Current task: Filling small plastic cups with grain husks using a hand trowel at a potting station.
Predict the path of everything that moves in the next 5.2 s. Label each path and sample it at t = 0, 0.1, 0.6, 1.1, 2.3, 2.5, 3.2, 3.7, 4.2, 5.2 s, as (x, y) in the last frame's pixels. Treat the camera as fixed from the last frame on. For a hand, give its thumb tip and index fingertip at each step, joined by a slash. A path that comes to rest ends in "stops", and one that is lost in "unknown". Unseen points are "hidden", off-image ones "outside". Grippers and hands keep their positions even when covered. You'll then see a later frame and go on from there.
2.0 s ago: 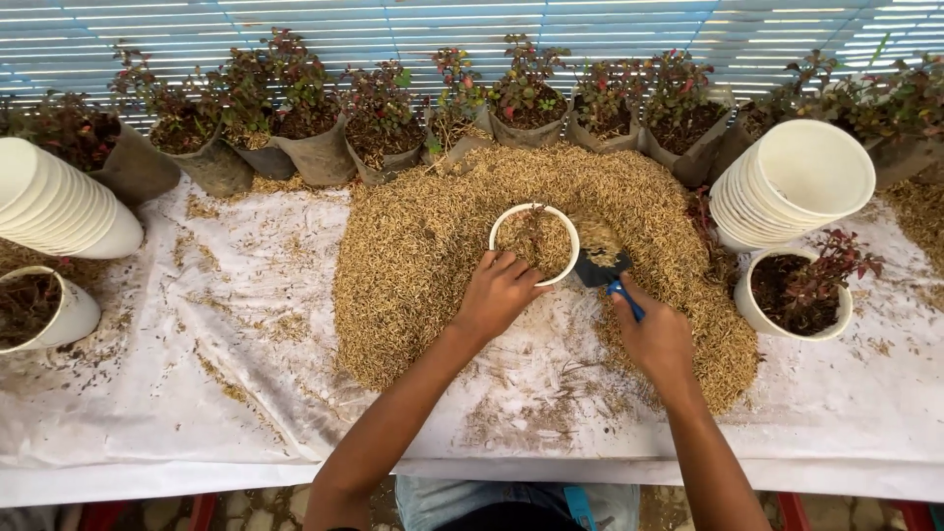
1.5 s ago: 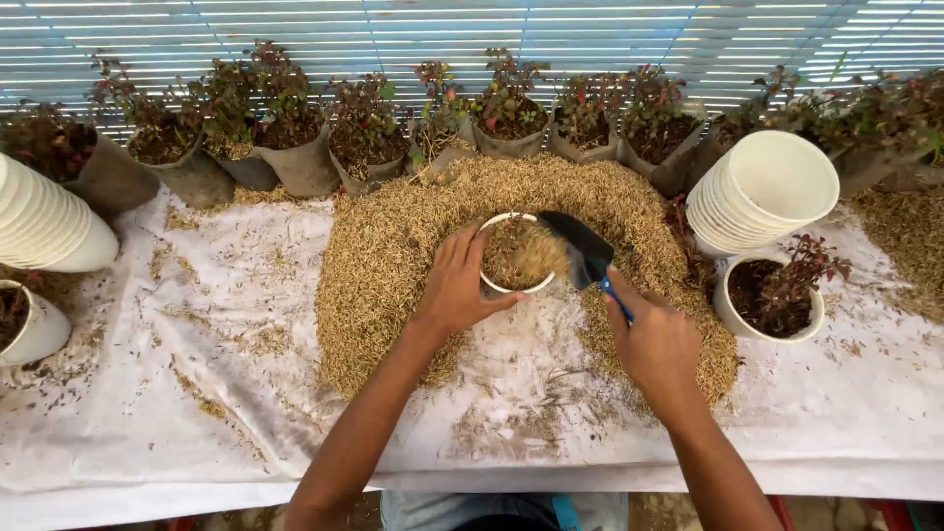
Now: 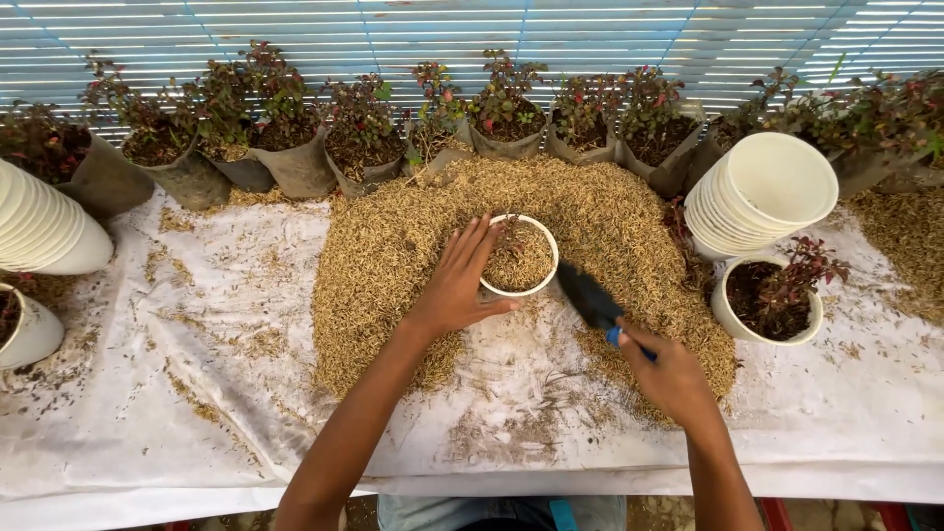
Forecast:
black hand trowel with blue handle: (600, 311) (596, 324) (575, 273) (615, 281) (582, 313) (570, 305) (560, 310) (579, 287) (569, 271) (584, 310)
left hand: (528, 307)/(497, 229) (513, 307)/(492, 235) (490, 292)/(487, 285) (495, 291)/(491, 281) (498, 264)/(502, 235) (504, 272)/(504, 235) (504, 266)/(506, 230) (514, 276)/(506, 236) (524, 273)/(513, 244) (520, 304)/(509, 259)
right hand: (617, 344)/(612, 330) (618, 352)/(612, 340) (585, 301)/(581, 280) (637, 321)/(635, 301) (612, 349)/(606, 324) (600, 342)/(597, 314) (592, 345)/(589, 320) (611, 325)/(604, 309) (597, 310)/(592, 291) (612, 352)/(612, 324)

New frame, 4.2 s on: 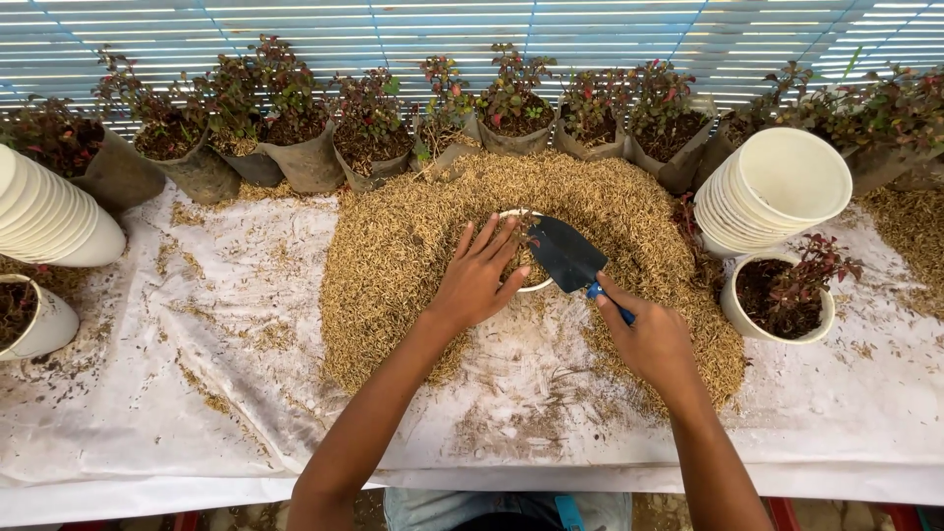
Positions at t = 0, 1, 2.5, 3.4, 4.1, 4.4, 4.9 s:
black hand trowel with blue handle: (577, 267) (591, 305) (579, 312) (553, 316) (583, 297) (584, 282) (579, 286)
left hand: (531, 269)/(520, 239) (526, 299)/(517, 254) (468, 268)/(471, 253) (500, 258)/(508, 227) (512, 279)/(513, 247) (515, 270)/(508, 227) (518, 270)/(510, 230)
right hand: (605, 305)/(600, 287) (619, 348)/(619, 320) (611, 353)/(609, 325) (593, 353)/(584, 339) (611, 337)/(606, 319) (614, 326)/(609, 307) (611, 329)/(608, 315)

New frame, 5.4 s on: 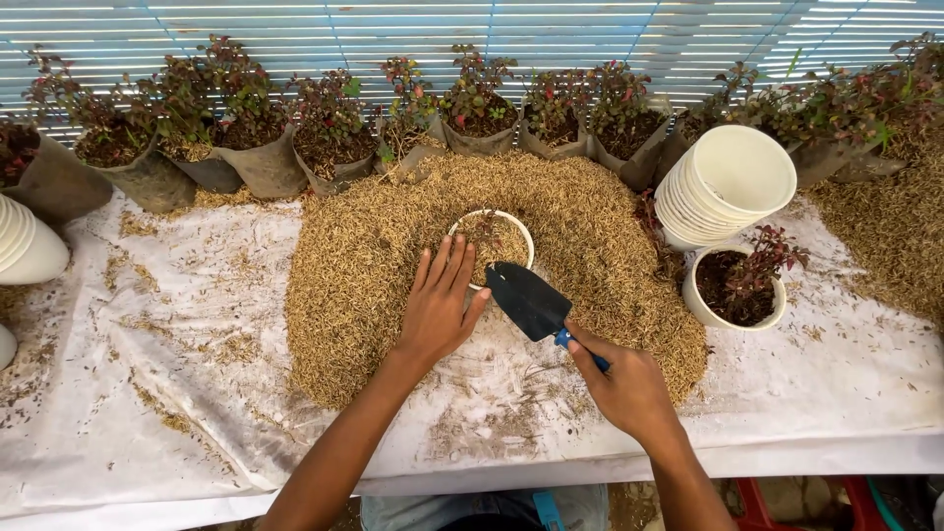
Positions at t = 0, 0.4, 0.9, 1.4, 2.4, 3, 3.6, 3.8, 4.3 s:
black hand trowel with blue handle: (540, 311) (553, 291) (575, 273) (620, 260) (577, 281) (557, 279) (574, 275) (561, 270) (585, 268)
left hand: (490, 293)/(471, 245) (493, 301)/(486, 260) (500, 298)/(489, 261) (488, 291)/(485, 281) (472, 288)/(475, 289) (468, 284)/(477, 287) (473, 284)/(480, 288) (483, 288)/(484, 289) (481, 285)/(485, 292)
right hand: (571, 349)/(568, 322) (583, 333)/(576, 314) (595, 316)/(569, 309) (546, 269)/(557, 260) (506, 277)/(510, 277) (489, 280)/(495, 273) (501, 275)/(510, 271) (505, 268)/(510, 271) (508, 271)/(517, 270)

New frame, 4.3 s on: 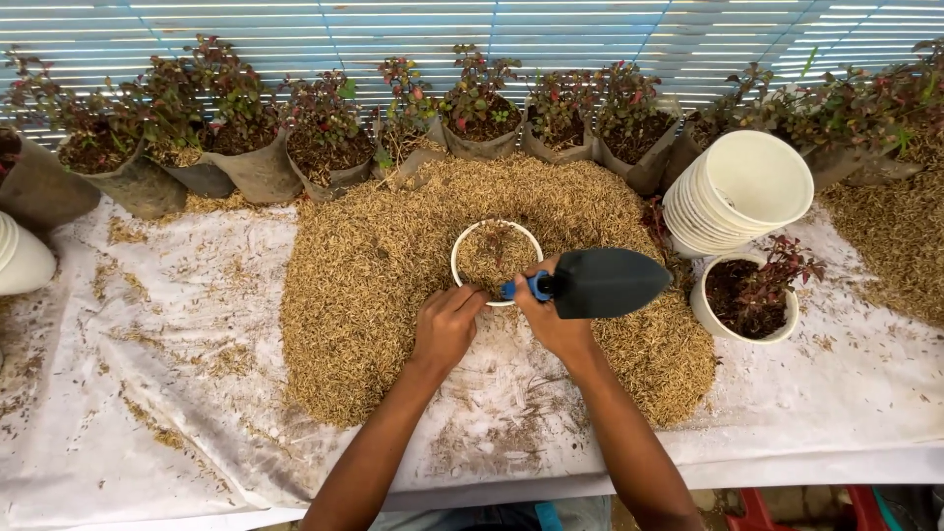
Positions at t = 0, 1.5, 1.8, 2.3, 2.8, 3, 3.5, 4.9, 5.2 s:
black hand trowel with blue handle: (590, 283) (586, 293) (572, 279) (576, 291) (566, 294) (564, 290) (574, 286) (583, 289) (583, 286)

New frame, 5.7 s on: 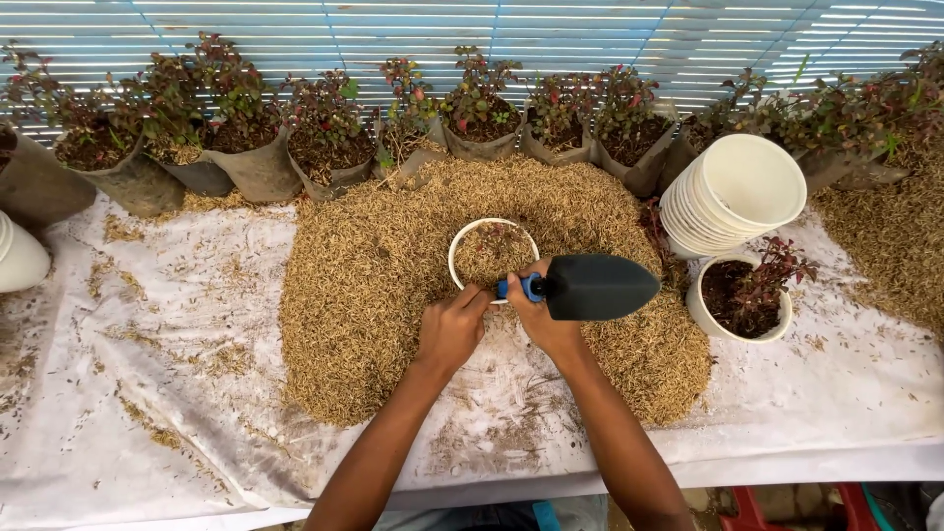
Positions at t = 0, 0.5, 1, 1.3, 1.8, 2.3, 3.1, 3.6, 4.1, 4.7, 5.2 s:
black hand trowel with blue handle: (581, 288) (581, 290) (585, 292) (584, 290) (585, 280) (573, 288) (593, 293) (589, 284) (601, 286) (581, 288) (593, 282)
right hand: (512, 278)/(521, 300) (507, 282)/(518, 281) (508, 284)/(518, 286) (512, 282)/(519, 289) (516, 274)/(524, 279) (499, 283)/(512, 283) (513, 282)/(523, 291) (527, 275)/(523, 264) (522, 274)/(528, 281) (503, 280)/(516, 287) (517, 273)/(526, 279)

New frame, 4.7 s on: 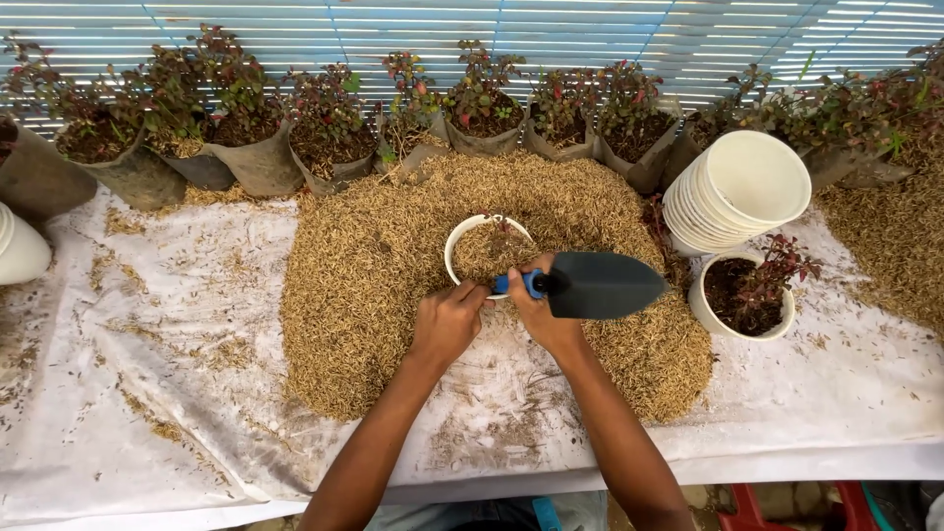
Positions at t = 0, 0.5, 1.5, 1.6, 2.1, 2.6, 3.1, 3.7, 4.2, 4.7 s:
black hand trowel with blue handle: (584, 285) (596, 279) (627, 288) (642, 283) (592, 278) (586, 279) (586, 286) (608, 280) (589, 275) (582, 286)
left hand: (476, 297)/(484, 302) (472, 292)/(477, 300) (470, 292)/(481, 301) (469, 292)/(482, 300) (496, 297)/(492, 300) (483, 296)/(490, 302) stops
right hand: (505, 276)/(519, 283) (520, 269)/(529, 275) (557, 254)/(558, 264) (566, 250)/(567, 259) (519, 265)/(530, 274) (514, 267)/(522, 278) (512, 273)/(520, 288) (535, 261)/(542, 274) (520, 266)/(529, 275) (512, 275)/(521, 279)

